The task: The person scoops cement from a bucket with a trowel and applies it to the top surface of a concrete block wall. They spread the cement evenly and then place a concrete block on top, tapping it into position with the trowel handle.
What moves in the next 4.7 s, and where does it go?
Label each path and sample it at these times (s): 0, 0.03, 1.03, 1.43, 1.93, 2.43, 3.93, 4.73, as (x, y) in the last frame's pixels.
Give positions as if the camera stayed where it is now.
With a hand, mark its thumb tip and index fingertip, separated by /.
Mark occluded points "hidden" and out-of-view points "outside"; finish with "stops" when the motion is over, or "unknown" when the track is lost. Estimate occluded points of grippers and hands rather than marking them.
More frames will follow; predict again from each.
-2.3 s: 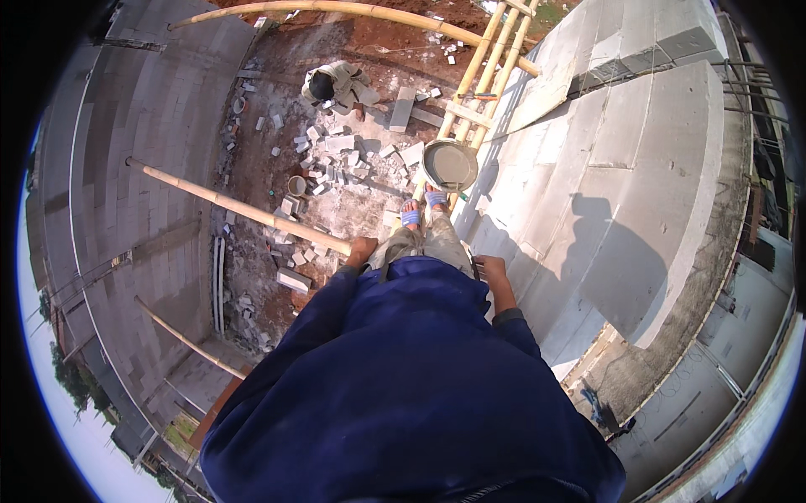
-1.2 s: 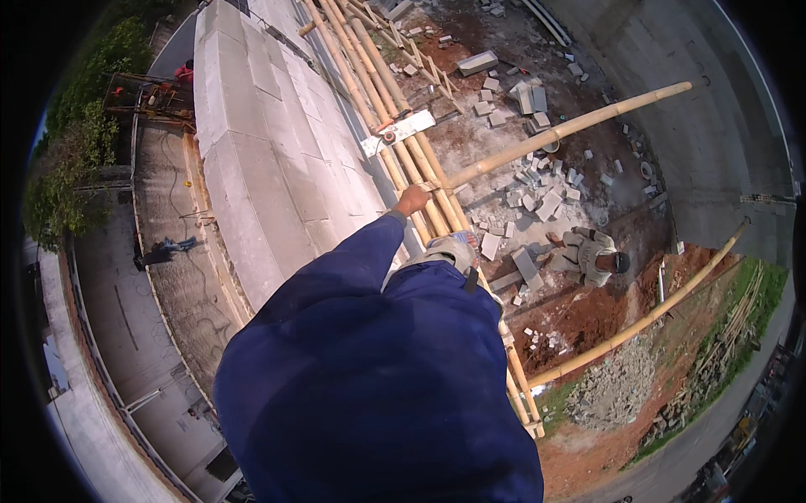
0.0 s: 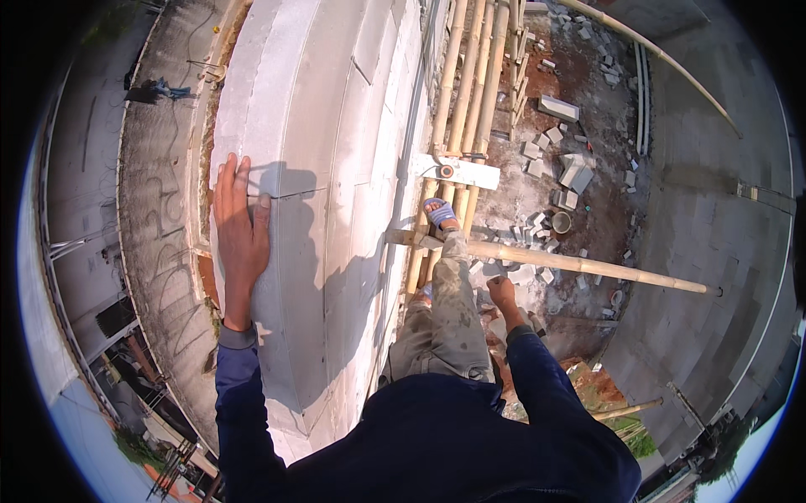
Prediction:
claw hammer with orange handle: (437, 165) (437, 165) (453, 154) (480, 194) (348, 383) outside outside (267, 471)
left hand: (264, 194)/(247, 159) (261, 201)/(242, 166) (257, 160)/(204, 171) (252, 193)/(210, 182) (272, 432)/(268, 436) (296, 502)/(324, 495) (299, 499)/(310, 488) outside/(310, 495)
right hand: (488, 281)/(491, 281) (486, 270)/(489, 270) (462, 166)/(468, 168) (472, 197)/(478, 197) (435, 200)/(441, 183) outside outside/(272, 497) (269, 470)/(271, 464)

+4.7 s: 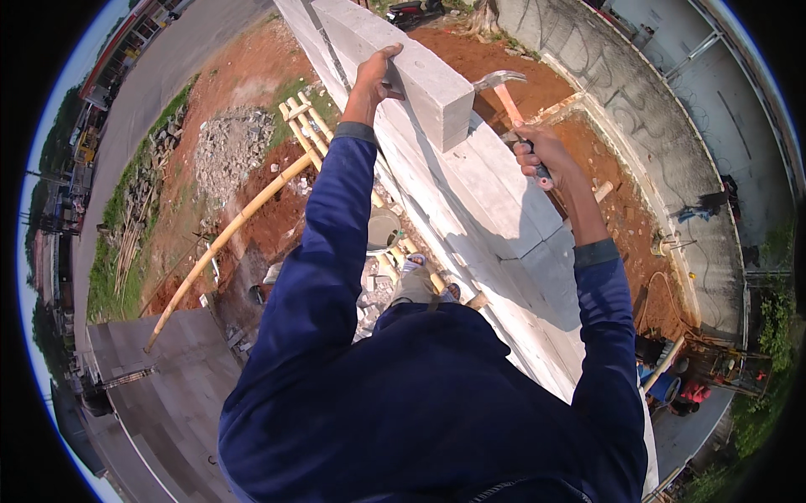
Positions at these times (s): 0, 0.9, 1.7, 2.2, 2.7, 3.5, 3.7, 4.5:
claw hammer with orange handle: (513, 113) (410, 3) (463, 45) (578, 293) (572, 295) (572, 267) stops
left hand: (398, 45)/(392, 55) (421, 42)/(391, 71) (378, 49)/(379, 64) (330, 102)/(317, 98) (284, 144)/(277, 138) (327, 287)/(326, 285) (344, 288)/(344, 289) (371, 295)/(372, 298)
right hand: (515, 124)/(515, 136) (426, 0)/(430, 13) (474, 87)/(489, 90) (576, 307)/(585, 299) (572, 306)/(583, 302) (476, 251)/(478, 245) (437, 269)/(438, 262) (436, 287)/(438, 280)

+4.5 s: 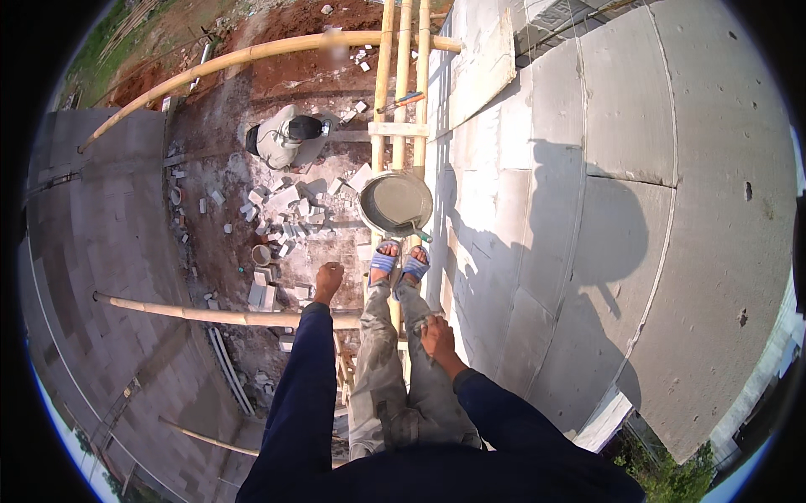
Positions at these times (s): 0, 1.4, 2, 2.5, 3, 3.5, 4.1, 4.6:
light gray concrete block: hidden (278, 207) (256, 329) outside (312, 291) hidden hidden (774, 310)
left hand: (341, 265)/(339, 265) (286, 229)/(264, 223) (219, 351)/(193, 343) unknown
right hand: (422, 327)/(428, 319) (433, 309)/(443, 292) (328, 374)/(319, 339) (288, 448)/(264, 462) (430, 463)/(497, 369) unknown

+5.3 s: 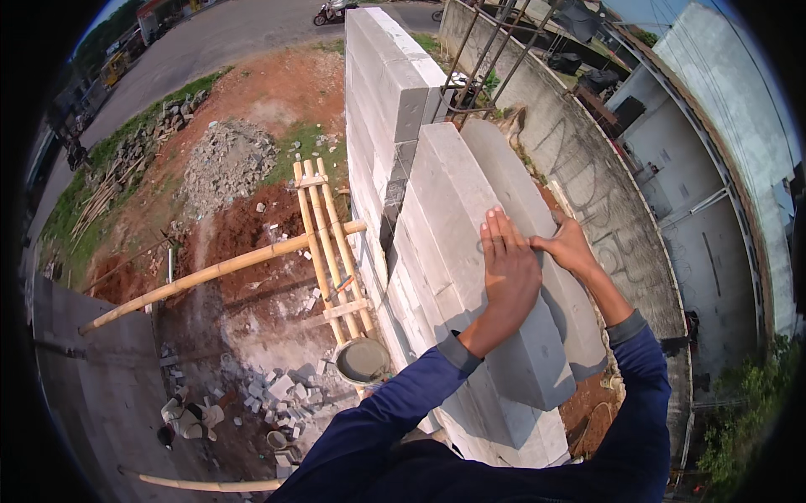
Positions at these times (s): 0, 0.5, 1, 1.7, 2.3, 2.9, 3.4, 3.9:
claw hammer with orange handle: (575, 485) (575, 485) (575, 485) (562, 476) (534, 399) (560, 411) (596, 341) (611, 144)
light gray concrete block: (535, 233) (539, 247) (541, 253) stops
left hand: (523, 254)/(507, 221) (545, 256)/(525, 218) (534, 238)/(511, 198) (515, 180)/(510, 169) (513, 169)/(506, 158) (518, 178)/(515, 169) (524, 194)/(525, 186) (526, 201)/(528, 188)
right hand: (530, 240)/(540, 218) (544, 239)/(539, 226) (606, 377)/(603, 369) (559, 494)/(568, 491) (520, 412)/(514, 416) (533, 422)/(527, 420) (578, 369)/(561, 369) (594, 172)/(585, 187)

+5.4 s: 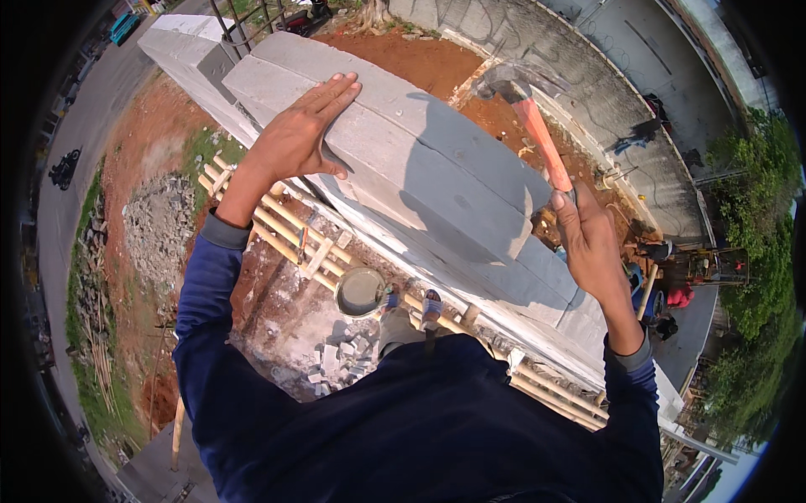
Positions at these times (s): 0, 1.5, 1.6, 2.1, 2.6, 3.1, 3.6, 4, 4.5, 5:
claw hammer with orange handle: (542, 141) (563, 283) (564, 281) (564, 212) (516, 212) (514, 209) (516, 210) (517, 212) (518, 211) (451, 25)
left hand: (342, 171)/(360, 83) (324, 176)/(316, 93) (321, 176)/(320, 94) (324, 174)/(317, 95) (331, 178)/(305, 96) (330, 179)/(309, 94) (332, 182)/(307, 96) (330, 176)/(298, 100) (317, 191)/(315, 105) (325, 191)/(354, 106)
right hand: (554, 197)/(559, 211) (543, 291)/(536, 301) (544, 292)/(537, 301) (567, 228)/(555, 235) (537, 216)/(525, 219) (532, 215)/(522, 220) (533, 218)/(523, 222) (534, 218)/(525, 224) (533, 222)/(525, 219) (467, 56)/(463, 39)

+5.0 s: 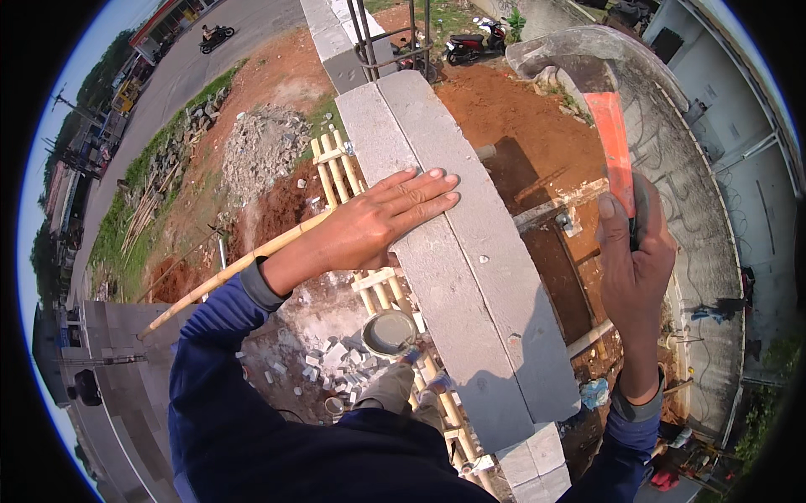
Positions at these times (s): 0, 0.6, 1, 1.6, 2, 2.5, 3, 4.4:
claw hammer with orange handle: (613, 157) (519, 135) (628, 335) (631, 396) (563, 288) (559, 266) (542, 174) (592, 417)
left hand: (392, 256)/(463, 192) (423, 249)/(480, 183) (427, 234)/(483, 177) (427, 231)/(482, 173) (429, 233)/(484, 177) (434, 240)/(486, 177) (430, 241)/(478, 170) (432, 227)/(480, 171)
right hand: (611, 210)/(618, 181) (552, 181)/(556, 158) (609, 374)/(615, 357) (600, 435)/(616, 407) (562, 340)/(584, 312) (568, 308)/(586, 285) (547, 215)/(562, 204) (570, 444)/(592, 425)

